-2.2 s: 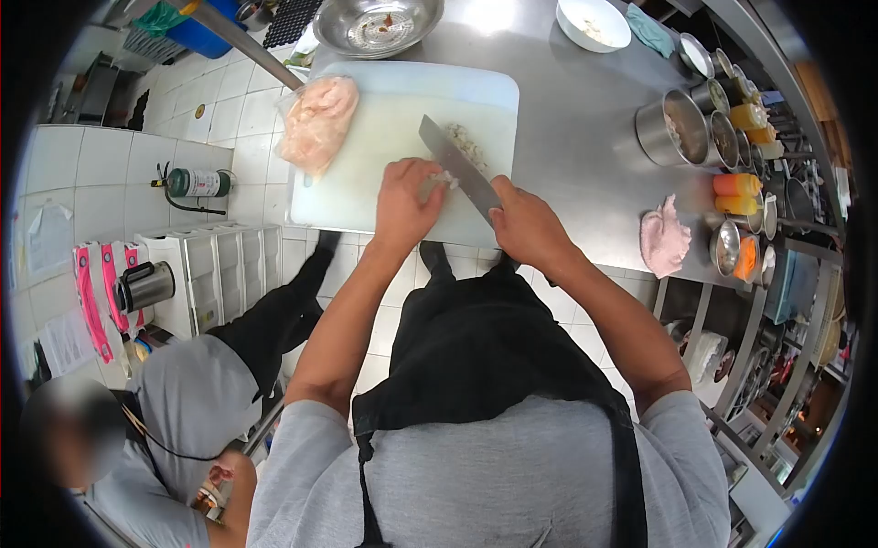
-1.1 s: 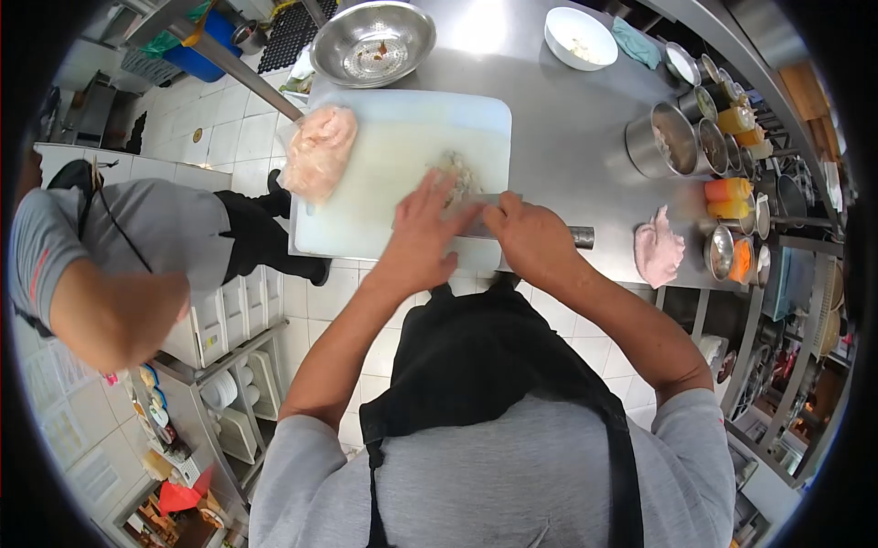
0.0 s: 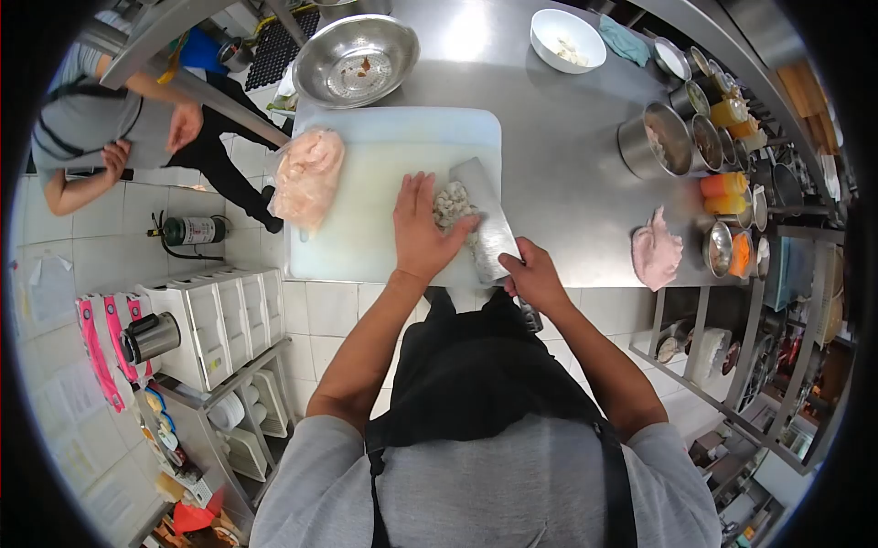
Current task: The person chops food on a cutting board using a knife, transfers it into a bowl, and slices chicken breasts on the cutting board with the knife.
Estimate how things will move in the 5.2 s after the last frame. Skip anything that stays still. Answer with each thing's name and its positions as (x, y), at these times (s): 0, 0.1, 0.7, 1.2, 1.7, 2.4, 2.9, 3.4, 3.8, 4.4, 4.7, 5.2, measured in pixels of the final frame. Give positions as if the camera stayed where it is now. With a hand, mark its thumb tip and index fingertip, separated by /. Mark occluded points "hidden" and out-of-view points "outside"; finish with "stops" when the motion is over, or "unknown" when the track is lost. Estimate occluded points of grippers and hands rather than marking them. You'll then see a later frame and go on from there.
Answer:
steel cleaver knife: (490, 233) (475, 234) (464, 216) (707, 200) (723, 221) (644, 226) (478, 216) (476, 210) stops
pile of chopped greyish food: (453, 204) (451, 202) (418, 207) (635, 150) stops
plastic bag of raw chicken: (309, 177) (309, 177) (309, 177) (309, 177) (309, 177) (294, 190) (327, 176) (323, 179) (325, 180) (307, 180) (317, 178) (308, 178)
left hand: (470, 220)/(433, 177) (474, 215)/(430, 176) (495, 205)/(441, 152) (727, 135)/(727, 115) (664, 148)/(651, 148) (335, 152)/(329, 138) (316, 157)/(312, 140) (325, 158)/(314, 142) (331, 153)/(325, 139) (302, 152)/(305, 138) (312, 163)/(316, 150) (370, 247)/(369, 206)
right hand: (500, 256)/(501, 258) (486, 256)/(489, 257) (477, 251)/(483, 252) (702, 218)/(701, 220) (723, 243)/(719, 237) (660, 268)/(659, 257) (499, 248)/(505, 237) stops

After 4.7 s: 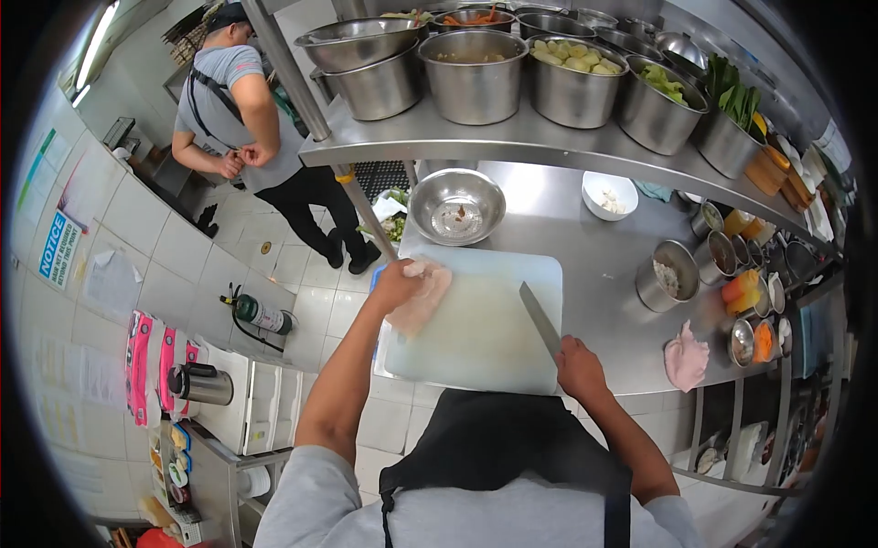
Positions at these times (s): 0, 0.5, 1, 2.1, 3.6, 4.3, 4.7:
steel cleaver knife: (545, 327) (545, 326) (543, 327) (557, 350) (542, 341) (549, 342) (551, 339)
left hand: (422, 283)/(425, 274) (459, 356)/(462, 323) (481, 319)/(472, 304) (520, 341)/(523, 335) (488, 313)/(490, 302) (491, 325)/(489, 311) (497, 338)/(501, 328)
right hand: (560, 357)/(566, 348) (559, 357)/(565, 348) (558, 359)/(564, 352) (588, 377)/(584, 368) (561, 364)/(565, 352) stops

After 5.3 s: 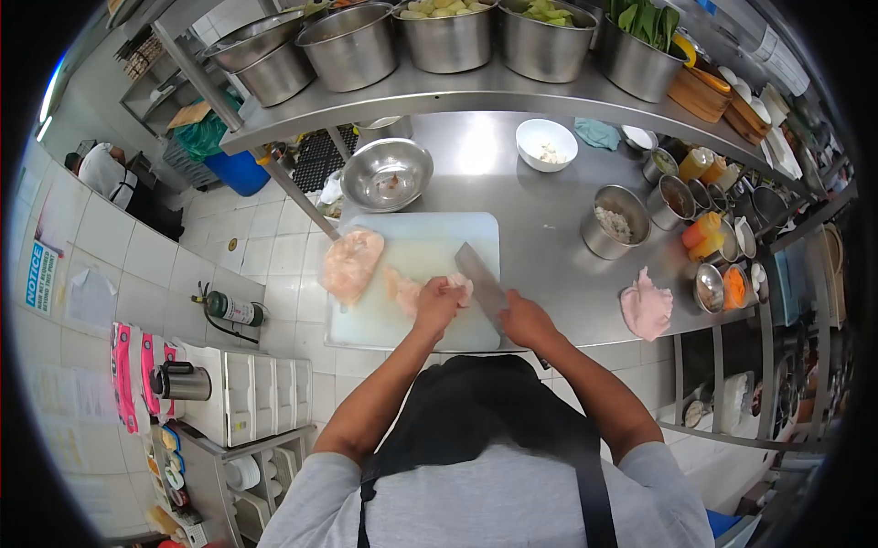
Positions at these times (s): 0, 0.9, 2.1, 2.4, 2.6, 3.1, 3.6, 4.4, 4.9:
steel cleaver knife: (487, 290) (482, 298) (468, 296) (475, 296) (475, 307) (458, 294) (478, 310) (478, 295) (475, 292)
raw chicken breast pieces: (434, 290) (431, 297) (428, 290) (423, 292) (422, 291) (417, 291) (414, 292) (403, 297) (405, 288)
left hand: (465, 290)/(462, 285) (459, 309)/(462, 303) (455, 305)/(460, 301) (452, 308)/(455, 303) (452, 306)/(454, 303) (444, 304)/(449, 299) (447, 303)/(448, 300) (385, 295)/(386, 285) (420, 290)/(416, 282)
right hand: (503, 313)/(511, 302) (508, 329)/(512, 319) (498, 322)/(495, 312) (509, 321)/(504, 311) (510, 332)/(503, 322) (492, 319)/(487, 309) (507, 333)/(505, 320) (501, 322)/(505, 313) (505, 319)/(503, 309)

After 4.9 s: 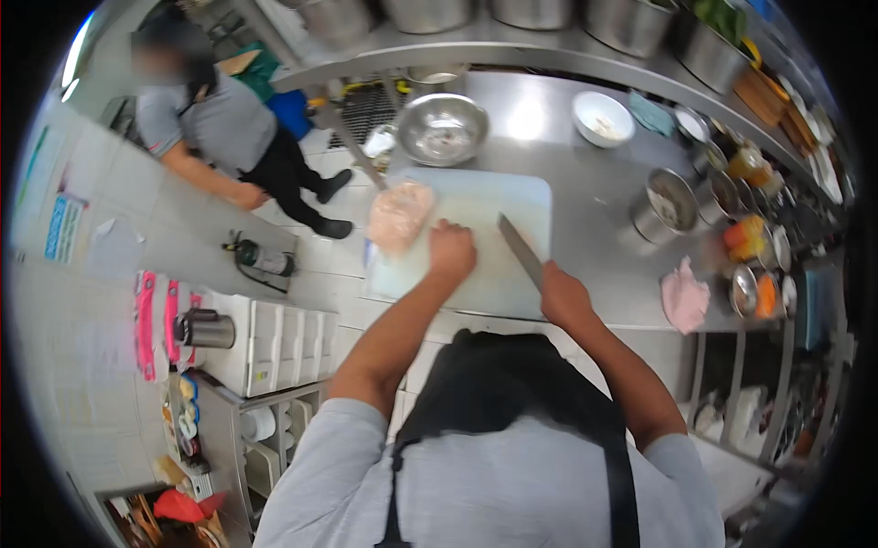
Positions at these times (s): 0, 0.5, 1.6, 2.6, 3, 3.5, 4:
steel cleaver knife: (525, 256) (529, 259) (530, 277) (518, 276) (521, 277) (522, 258) (528, 257)
raw chicken breast pieces: (454, 245) (458, 248) (498, 253) (499, 251) (504, 242) (504, 242) (507, 251)
left hand: (467, 249)/(464, 240) (473, 243)/(471, 242) (497, 275)/(503, 268) (498, 280)/(504, 273) (472, 276)/(477, 267) (455, 242)/(456, 236) (485, 269)/(488, 250)
right hand: (553, 288)/(551, 277) (546, 287)/(553, 273) (564, 307)/(560, 296) (547, 307)/(545, 295) (545, 304)/(551, 292) (543, 286)/(548, 275) (545, 286)/(551, 276)

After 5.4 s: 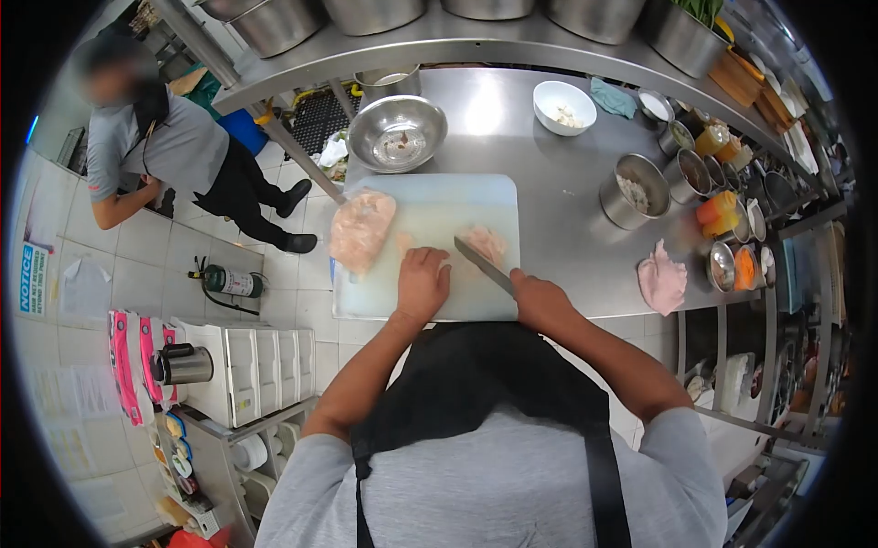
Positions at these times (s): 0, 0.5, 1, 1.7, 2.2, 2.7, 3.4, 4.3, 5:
steel cleaver knife: (491, 271) (484, 260) (495, 265) (495, 265) (495, 265) (485, 284) (538, 273) (522, 243) (508, 242)
left hand: (444, 269)/(446, 258) (458, 270)/(465, 261) (420, 284)/(418, 267) (423, 278)/(430, 262) (458, 282)/(460, 276) (459, 280)/(458, 277) (476, 270)/(491, 241) (485, 258)/(463, 226) (473, 239)/(473, 234)
right hand: (526, 298)/(521, 285) (517, 282)/(515, 269) (519, 292)/(526, 276) (519, 290)/(526, 278) (519, 290)/(525, 279) (518, 312)/(516, 299) (547, 297)/(561, 282) (540, 275)/(543, 260) (532, 276)/(532, 264)

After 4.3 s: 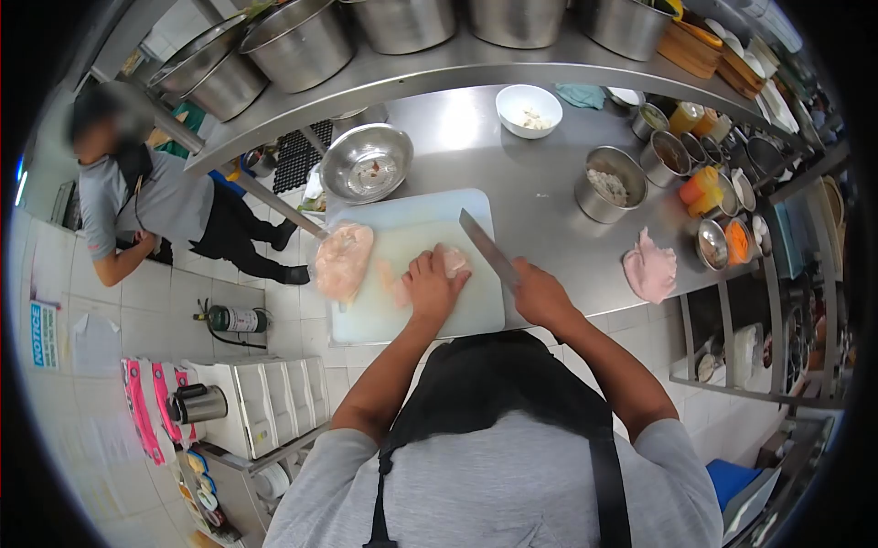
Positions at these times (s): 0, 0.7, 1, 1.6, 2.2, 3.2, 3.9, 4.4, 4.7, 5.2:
steel cleaver knife: (495, 256) (483, 257) (486, 270) (468, 252) (463, 251) (457, 252) (473, 280) (461, 260) (463, 276) (464, 278)
left hand: (464, 274)/(439, 246) (450, 258)/(449, 253) (455, 260)/(454, 252) (453, 260)/(452, 252) (451, 261)/(447, 251) (448, 258)/(442, 251) (448, 265)/(444, 259) (442, 263)/(439, 258) (447, 267)/(443, 265) (438, 269)/(437, 263)
right hand: (517, 285)/(518, 270) (510, 286)/(509, 274) (519, 301)/(518, 288) (500, 281)/(496, 267) (493, 278)/(491, 266) (488, 281)/(485, 269) (504, 311)/(502, 300) (492, 291)/(489, 277) (493, 309)/(491, 296) (496, 307)/(492, 293)

